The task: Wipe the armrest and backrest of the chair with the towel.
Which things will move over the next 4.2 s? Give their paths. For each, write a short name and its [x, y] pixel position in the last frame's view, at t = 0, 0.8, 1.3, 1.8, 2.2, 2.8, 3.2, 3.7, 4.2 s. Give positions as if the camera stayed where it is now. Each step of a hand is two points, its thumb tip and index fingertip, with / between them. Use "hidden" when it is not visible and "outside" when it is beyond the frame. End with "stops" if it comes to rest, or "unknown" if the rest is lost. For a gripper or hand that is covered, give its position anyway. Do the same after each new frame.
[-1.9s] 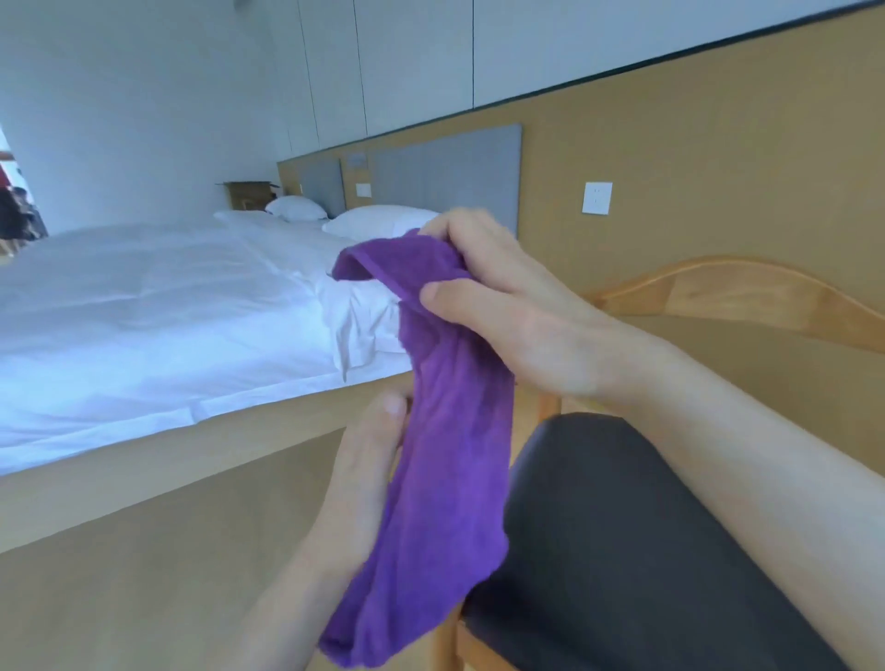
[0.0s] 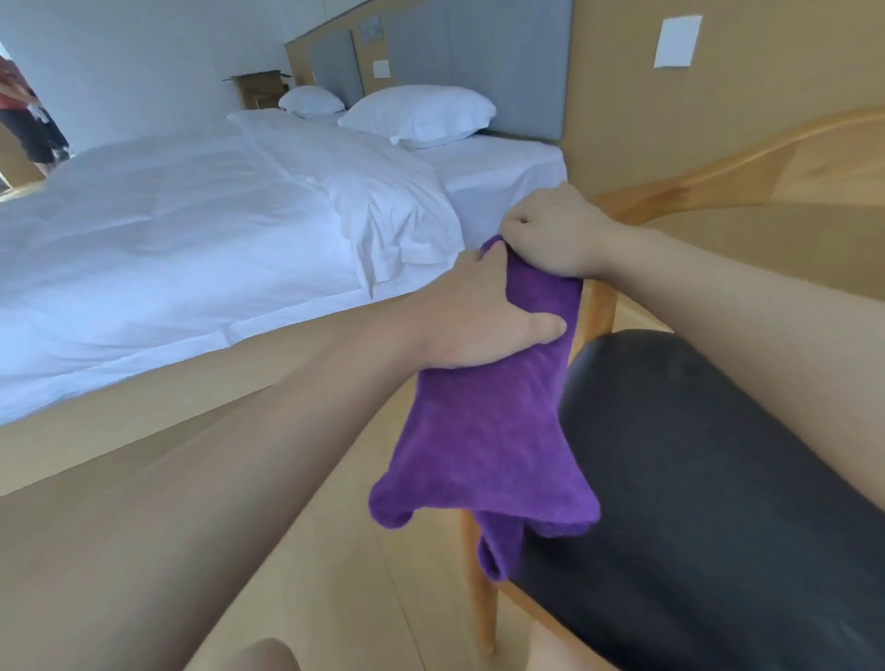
purple towel: [491, 401] [489, 340] [491, 363] [487, 334] [498, 295] [517, 238] [523, 240] [511, 248] [502, 241]
left hand: [571, 321]/[533, 267] [552, 253]/[510, 253] [527, 318]/[469, 244] [518, 323]/[464, 235] [546, 259]/[494, 230] [551, 238]/[496, 230] [551, 229]/[498, 234] [518, 225]/[511, 235] [545, 227]/[545, 240]

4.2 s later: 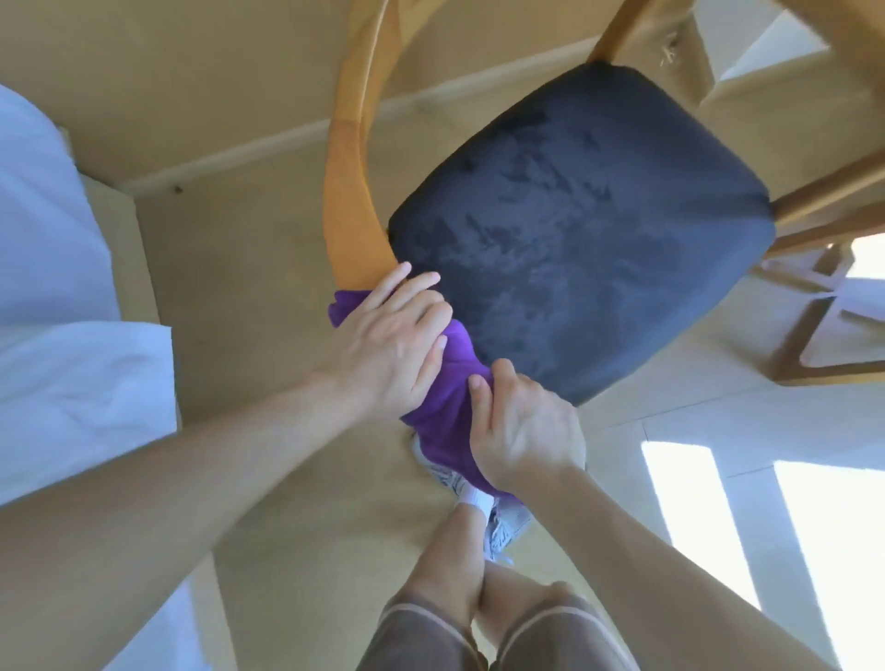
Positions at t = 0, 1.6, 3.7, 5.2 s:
purple towel: [440, 387] [368, 201] [464, 380] [479, 420]
left hand: [433, 334]/[429, 331] [357, 100]/[381, 118] [394, 340]/[442, 295] [398, 392]/[467, 351]
right hand: [479, 379]/[496, 402] [318, 172]/[363, 191] [424, 411]/[483, 356] [439, 446]/[497, 389]

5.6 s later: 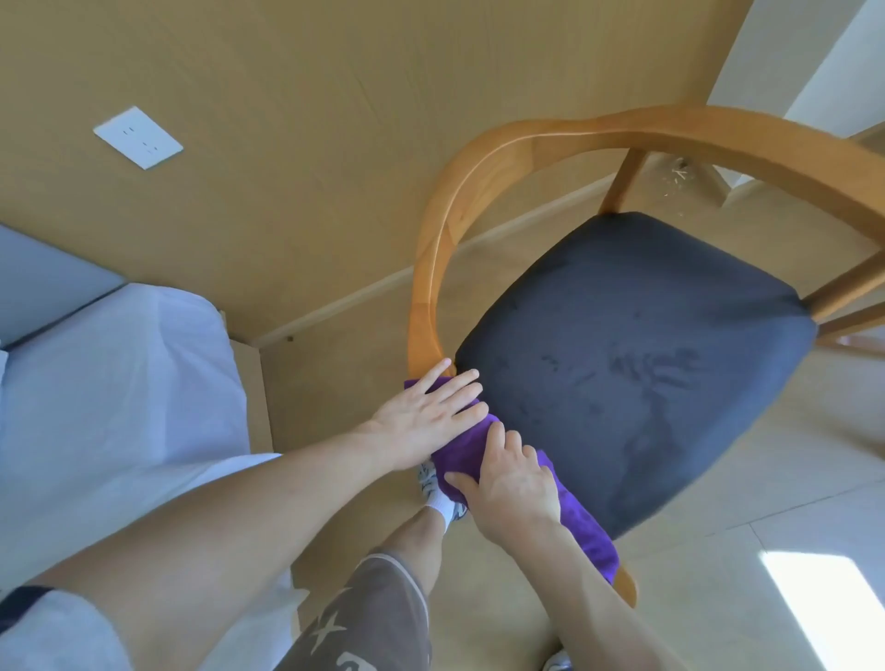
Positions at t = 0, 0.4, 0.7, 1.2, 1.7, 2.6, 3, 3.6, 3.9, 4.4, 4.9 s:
purple towel: [498, 463] [440, 342] [441, 239] [460, 183] [459, 205] [478, 159] [412, 222] [411, 359] [402, 277] [400, 328] [436, 195]
right hand: [449, 463]/[492, 430] [407, 323]/[434, 329] [427, 242]/[454, 242] [440, 204]/[464, 181] [456, 217]/[467, 186] [489, 145]/[525, 145] [410, 235]/[423, 197] [411, 369]/[414, 373] [404, 284]/[410, 297] [406, 335]/[406, 341] [446, 187]/[444, 196]

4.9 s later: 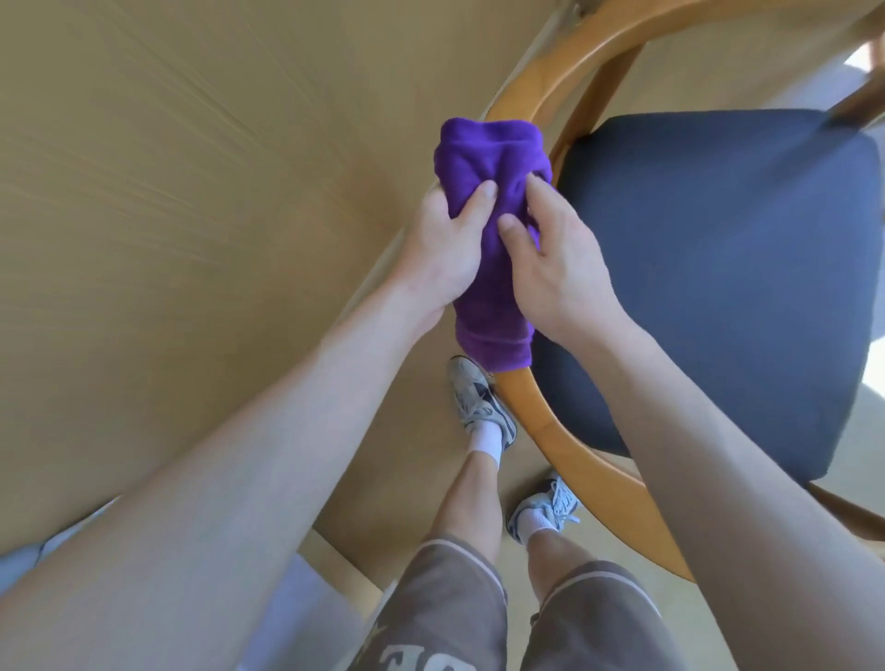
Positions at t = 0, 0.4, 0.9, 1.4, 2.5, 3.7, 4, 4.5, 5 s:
purple towel: [494, 235] [508, 154] [543, 105] [529, 111] [511, 140] [514, 130] [605, 37] outside outside
left hand: [484, 188]/[497, 201] [521, 78]/[528, 95] [575, 33]/[577, 51] [548, 41]/[546, 69] [543, 62]/[548, 69] [536, 73]/[547, 95] outside outside outside
right hand: [511, 219]/[520, 234] [526, 87]/[530, 123] [568, 53]/[571, 90] [544, 63]/[560, 91] [525, 78]/[535, 118] [542, 87]/[554, 98] [631, 17]/[616, 35] outside outside

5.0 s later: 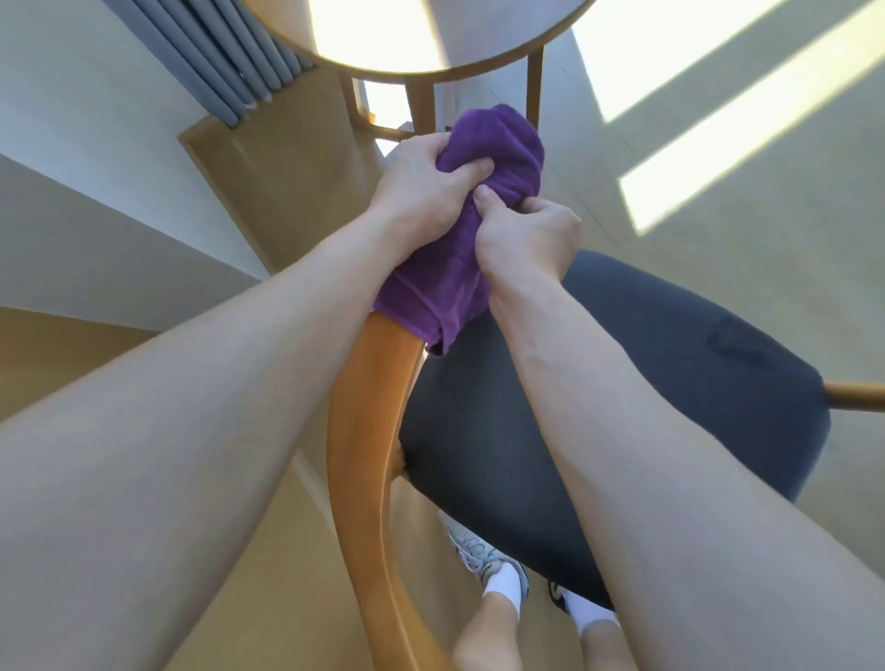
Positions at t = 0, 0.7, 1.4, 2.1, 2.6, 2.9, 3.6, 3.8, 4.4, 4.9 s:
purple towel: [463, 228] [458, 240] [456, 194] [479, 193] [478, 201] [441, 195] [429, 192] [500, 191] [482, 200] [452, 196]
left hand: [490, 153]/[492, 157] [439, 182]/[441, 176] [435, 223]/[408, 177] [431, 255]/[390, 211] [430, 252]/[392, 212] [427, 257]/[404, 240] [429, 261]/[396, 224] [433, 261]/[386, 209] [430, 259]/[393, 229] [410, 264]/[400, 260]
right hand: [479, 184]/[482, 217] [490, 182]/[526, 170] [486, 81]/[498, 82] [400, 142]/[431, 183] [417, 107]/[444, 139] [428, 157]/[438, 174] [447, 135]/[464, 161] [494, 92]/[501, 116] [528, 98]/[519, 125] [412, 192]/[413, 196]

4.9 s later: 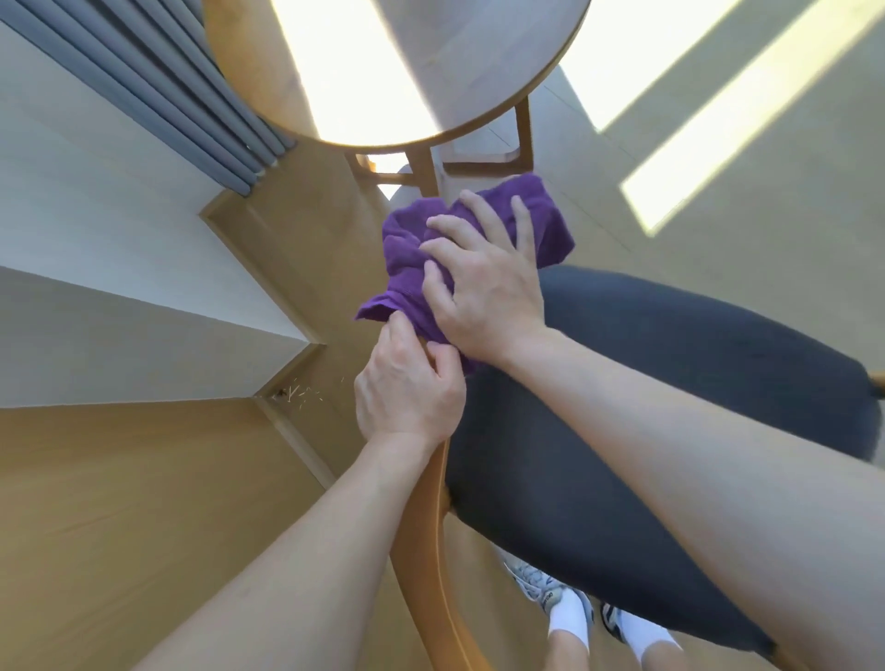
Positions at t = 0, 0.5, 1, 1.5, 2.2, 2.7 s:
purple towel: [463, 263] [477, 261] [434, 360] [475, 279] [443, 412] [437, 528]
left hand: [434, 334]/[424, 329] [406, 343]/[394, 318] [412, 484]/[398, 477] [402, 486]/[380, 471] [486, 667]/[415, 643] outside
right hand: [427, 267]/[427, 266] [425, 211]/[456, 239] [381, 374]/[391, 366] [424, 260]/[436, 253] [376, 444]/[380, 415] [376, 576]/[384, 526]

